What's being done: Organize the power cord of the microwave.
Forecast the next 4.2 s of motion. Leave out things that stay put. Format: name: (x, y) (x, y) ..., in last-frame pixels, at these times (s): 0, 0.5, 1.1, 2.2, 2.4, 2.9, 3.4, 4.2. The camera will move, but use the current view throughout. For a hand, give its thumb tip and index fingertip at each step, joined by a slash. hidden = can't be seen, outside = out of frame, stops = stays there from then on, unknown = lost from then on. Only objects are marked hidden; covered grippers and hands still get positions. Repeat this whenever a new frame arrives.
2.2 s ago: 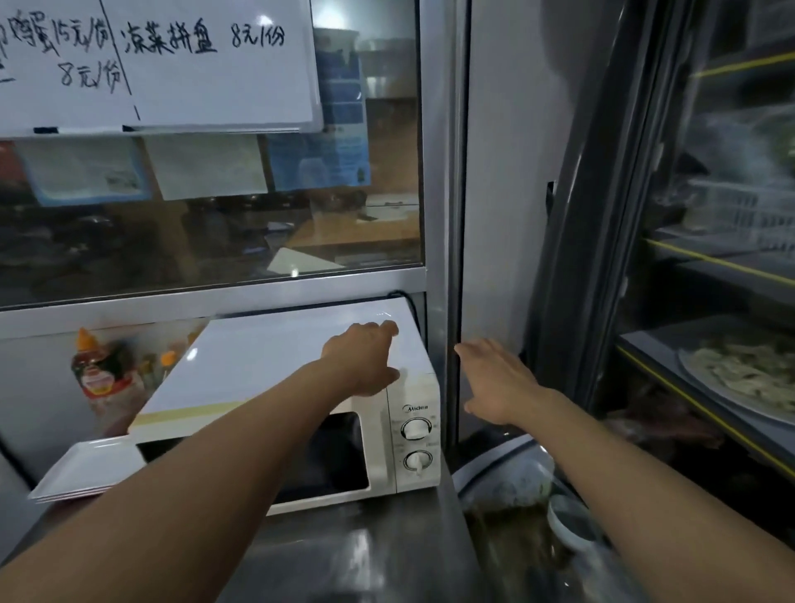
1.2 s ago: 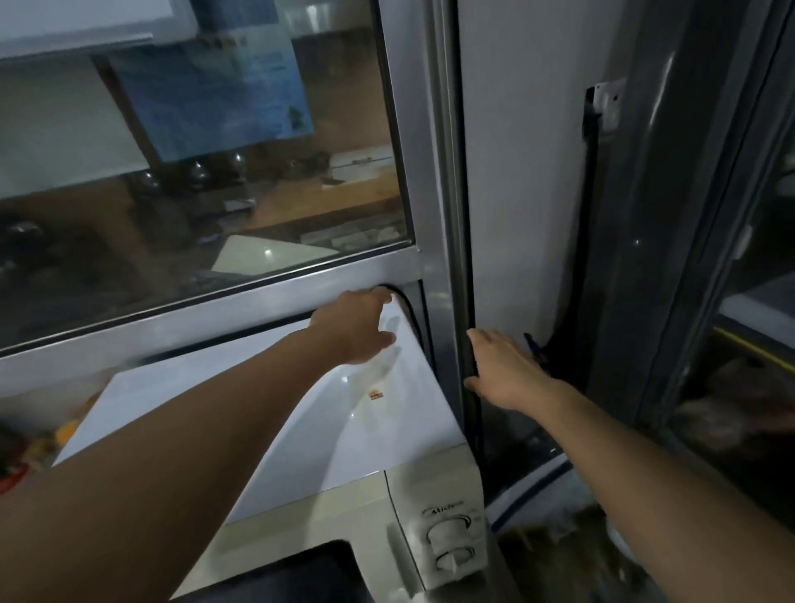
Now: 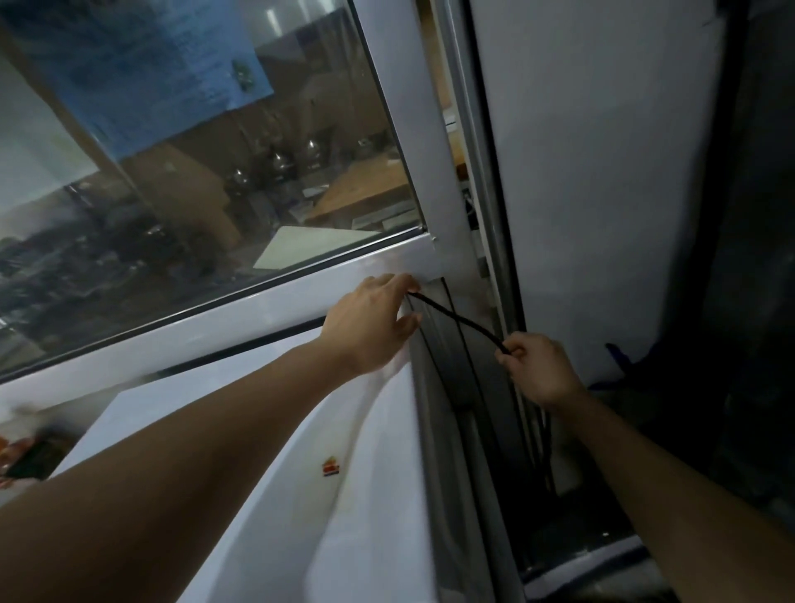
black microwave power cord: (478, 328) (503, 283) (530, 261) outside outside hidden hidden hidden
left hand: (419, 311)/(419, 283) (474, 283)/(480, 278) (421, 223)/(424, 232) outside outside outside outside (476, 42)/(409, 25)
right hand: (500, 355)/(499, 364) (511, 290)/(506, 293) (563, 310)/(558, 329) (693, 58)/(673, 96) outside unknown

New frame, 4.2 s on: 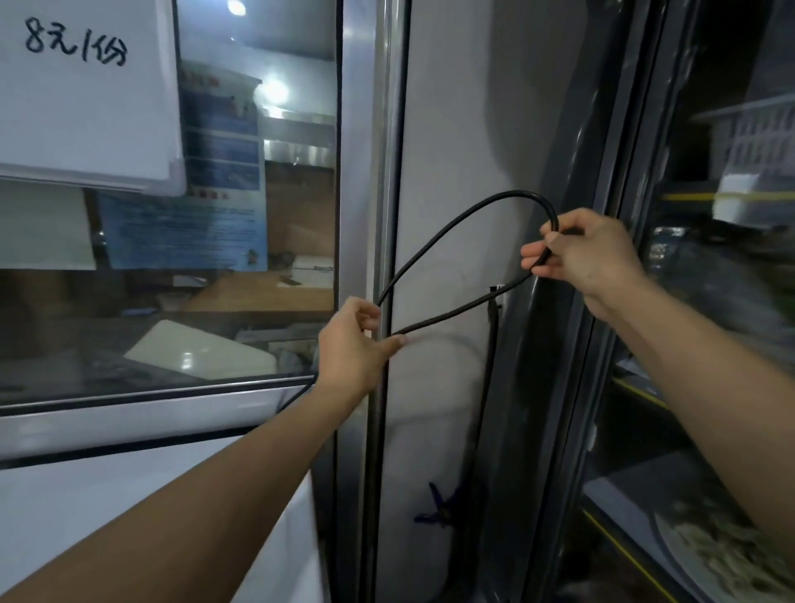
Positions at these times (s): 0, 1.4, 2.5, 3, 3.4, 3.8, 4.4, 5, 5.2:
black microwave power cord: (528, 195) (457, 304) (350, 399) (352, 390) (357, 400) (355, 392) (340, 417) (344, 438) (338, 426)
left hand: (405, 333)/(380, 312) (351, 356)/(357, 356) (329, 377)/(328, 379) (282, 389)/(295, 390) (280, 399)/(297, 390) (284, 401)/(290, 386) (276, 413)/(282, 396) (281, 418)/(285, 401) (275, 409)/(283, 393)
right hand: (551, 233)/(541, 230) (484, 305)/(473, 305) (347, 394)/(365, 384) (367, 400)/(368, 399) (366, 410)/(369, 420) (363, 402)/(365, 413) (329, 440)/(331, 445) (346, 458)/(349, 475) (326, 447)/(325, 459)

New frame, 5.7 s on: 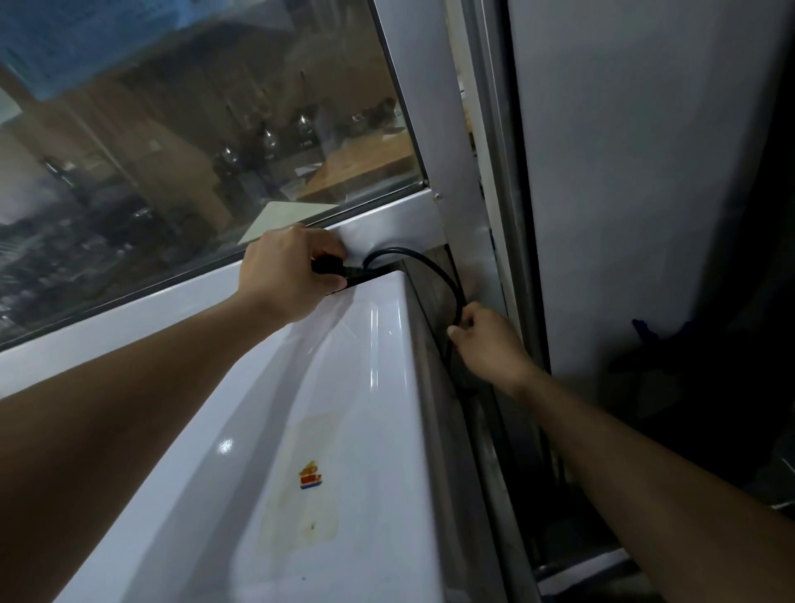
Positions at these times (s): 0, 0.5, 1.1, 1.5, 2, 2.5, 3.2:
black microwave power cord: (450, 281) (436, 267) (449, 283) (454, 288) (414, 258) stops
left hand: (342, 276)/(346, 257) (333, 267)/(336, 245) (330, 271)/(331, 250) (323, 269)/(325, 247) (311, 284)/(315, 263) (305, 282)/(307, 269) (293, 287)/(309, 276)
right hand: (450, 322)/(454, 330) (441, 290)/(450, 308) (471, 332)/(462, 296) (472, 322)/(463, 268) (419, 288)/(414, 228) (409, 283)/(402, 234) (407, 290)/(402, 237)

